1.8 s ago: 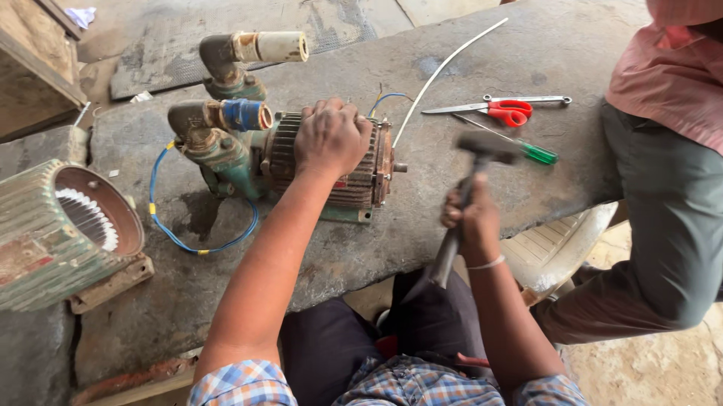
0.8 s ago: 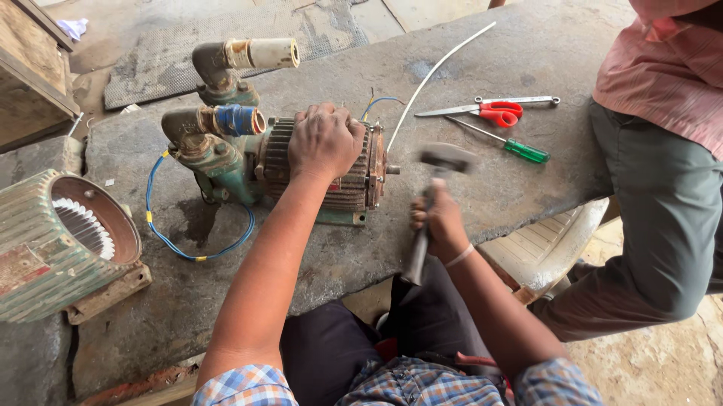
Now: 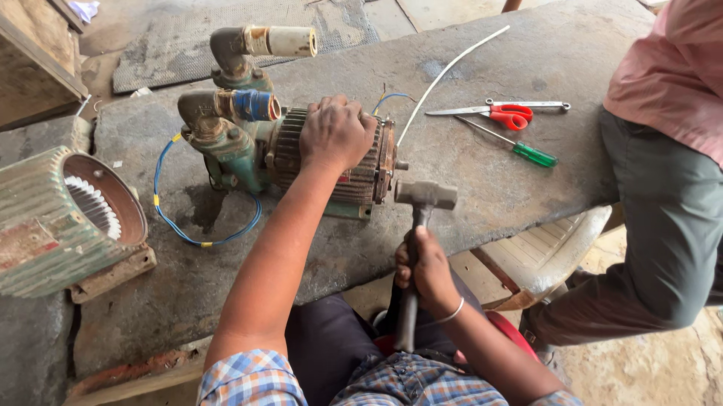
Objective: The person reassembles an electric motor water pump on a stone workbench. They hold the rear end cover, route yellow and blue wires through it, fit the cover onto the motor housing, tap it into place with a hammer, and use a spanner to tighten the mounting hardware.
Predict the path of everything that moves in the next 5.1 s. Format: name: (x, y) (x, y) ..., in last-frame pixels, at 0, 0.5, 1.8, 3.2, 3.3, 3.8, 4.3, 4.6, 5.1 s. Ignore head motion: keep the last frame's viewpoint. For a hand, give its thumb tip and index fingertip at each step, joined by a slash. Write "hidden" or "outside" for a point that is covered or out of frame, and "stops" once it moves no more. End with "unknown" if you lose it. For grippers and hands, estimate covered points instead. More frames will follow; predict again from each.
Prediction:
hammer with dark handle: (417, 246) (480, 168) stops
green ribbed motor water pump: (287, 147) (288, 144) (289, 157) (308, 174) stops
small brass washers: hidden hidden hidden hidden hidden (212, 259) (187, 276) (169, 289) (169, 289)
left hand: (365, 113)/(357, 117) (367, 114)/(359, 118) (376, 167)/(361, 150) (287, 255)/(285, 252) (288, 254)/(285, 250) (217, 260)/(219, 251) (167, 273)/(171, 265) (275, 250)/(274, 248) (237, 257)/(236, 256)
right hand: (426, 227)/(414, 244) (475, 182)/(482, 155) (348, 128)/(326, 111) (349, 167)/(352, 151) stops

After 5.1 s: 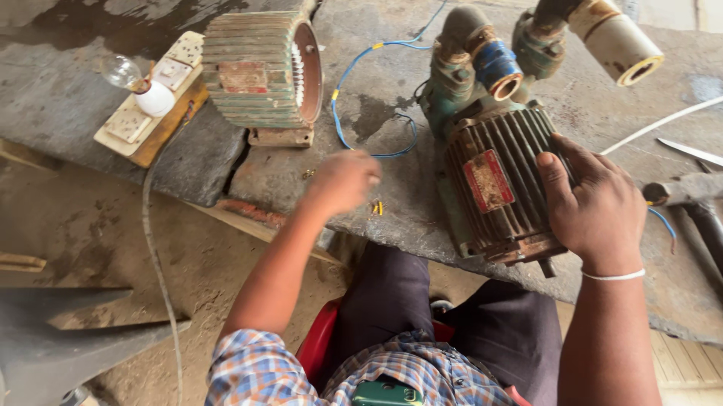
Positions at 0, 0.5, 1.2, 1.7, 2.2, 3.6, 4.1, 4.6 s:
green ribbed motor water pump: (497, 141) (496, 140) (508, 145) (506, 135) stops
left hand: (374, 181)/(373, 179) (372, 202)/(378, 201) (350, 260)/(355, 254) (508, 268)/(531, 252) (514, 268)/(534, 253) (512, 267)/(528, 254) (519, 271)/(531, 256) (519, 263)/(528, 255)
right hand: (544, 156)/(557, 139) (544, 156)/(557, 145) (663, 172)/(644, 150) (584, 245)/(604, 238) (600, 242)/(607, 241) (605, 230)/(606, 238) (608, 231)/(612, 240) (602, 234)/(603, 243)

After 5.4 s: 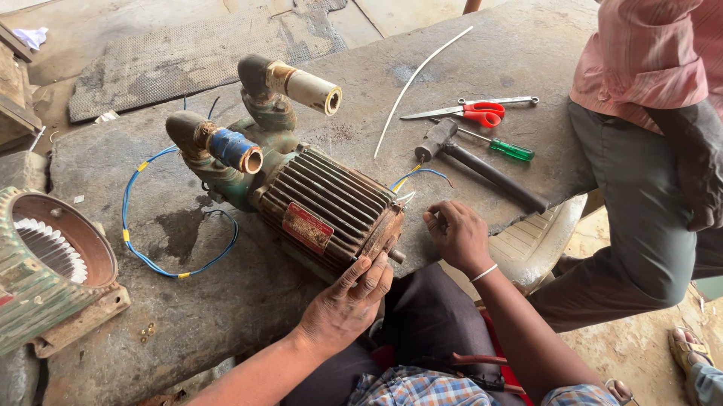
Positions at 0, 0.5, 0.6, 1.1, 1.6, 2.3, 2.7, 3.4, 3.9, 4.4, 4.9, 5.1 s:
green ribbed motor water pump: (296, 186) (296, 188) (295, 188) (291, 192) (296, 186) (300, 186) (295, 182) (309, 213) (306, 210) (300, 210) (314, 210) (310, 212)
silver ring spanner: (498, 100) (498, 100) (498, 100) (505, 86) (446, 285) (394, 313) (395, 315) (380, 316) (337, 362) (376, 309) (335, 379) (367, 350)
left hand: (371, 293)/(376, 272) (369, 299)/(378, 271) (373, 297)/(382, 271) (371, 299)/(375, 276) (372, 294)/(382, 265) (379, 159)/(355, 163) (366, 169)/(350, 164) (382, 201)/(365, 194) (377, 196)/(365, 190) (385, 192)/(357, 198) (383, 190)/(366, 194) (384, 195)/(369, 196)
right hand: (427, 216)/(434, 214) (492, 156)/(486, 149) (517, 111)/(514, 105) (504, 88)/(509, 85) (463, 287)/(445, 296) (394, 311)/(391, 306) (391, 305)/(387, 316) (375, 318)/(370, 306) (373, 315)/(357, 332) (367, 317)/(368, 311) (379, 319)/(364, 332) (383, 335)/(372, 345)

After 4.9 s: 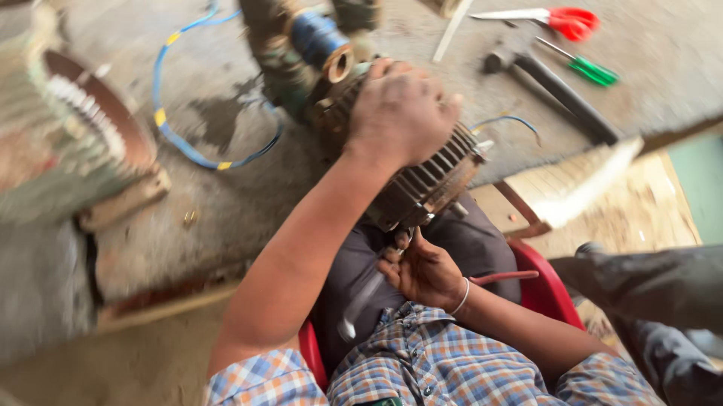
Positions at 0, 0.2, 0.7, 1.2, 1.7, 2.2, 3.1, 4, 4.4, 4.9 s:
green ribbed motor water pump: (371, 111) (367, 111) (357, 103) (357, 99) (362, 97) stops
silver ring spanner: (373, 282) (406, 261) (434, 212) (408, 252) (445, 209) (390, 262) (384, 266) (390, 266) (425, 218) (420, 218)
left hand: (456, 94)/(430, 99) (458, 99)/(434, 101) (449, 90)/(423, 100) (448, 88)/(421, 96) (455, 88)/(428, 95) (455, 85)/(429, 95) (456, 85)/(430, 96) (457, 85)/(430, 97) (457, 84)/(430, 93) (478, 116)/(453, 95)
right hand: (416, 234)/(400, 245) (420, 250)/(407, 257) (404, 227)/(412, 214) (403, 236)/(396, 242) (413, 226)/(419, 212) (413, 234)/(396, 246) (418, 226)/(400, 245) (420, 228)/(402, 248) (410, 224)/(417, 213) (408, 218)/(403, 220)

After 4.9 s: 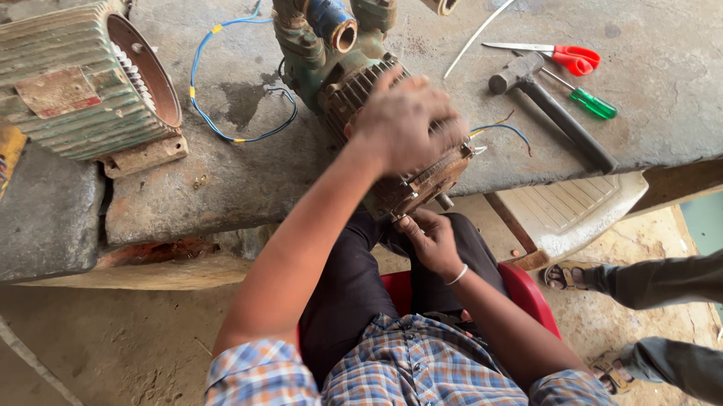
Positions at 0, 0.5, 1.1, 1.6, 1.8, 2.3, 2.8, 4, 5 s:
silver ring spanner: (413, 222) (394, 245) (408, 221) (385, 239) (376, 246) hidden hidden (586, 96) (493, 171)
left hand: (470, 119)/(452, 103) (459, 138)/(449, 118) (447, 123)/(443, 121) (444, 185)/(452, 148) (439, 181)/(450, 147) (437, 182)/(448, 145) (436, 196)/(451, 160) (475, 170)/(467, 126) (477, 166)/(462, 127)
right hand: (401, 220)/(398, 223) (407, 230)/(393, 248) (401, 219)/(408, 228) (401, 213)/(387, 233) (403, 222)/(381, 247) (402, 220)/(405, 216) (396, 229)/(393, 215) (499, 156)/(513, 152) (480, 171)/(494, 177)

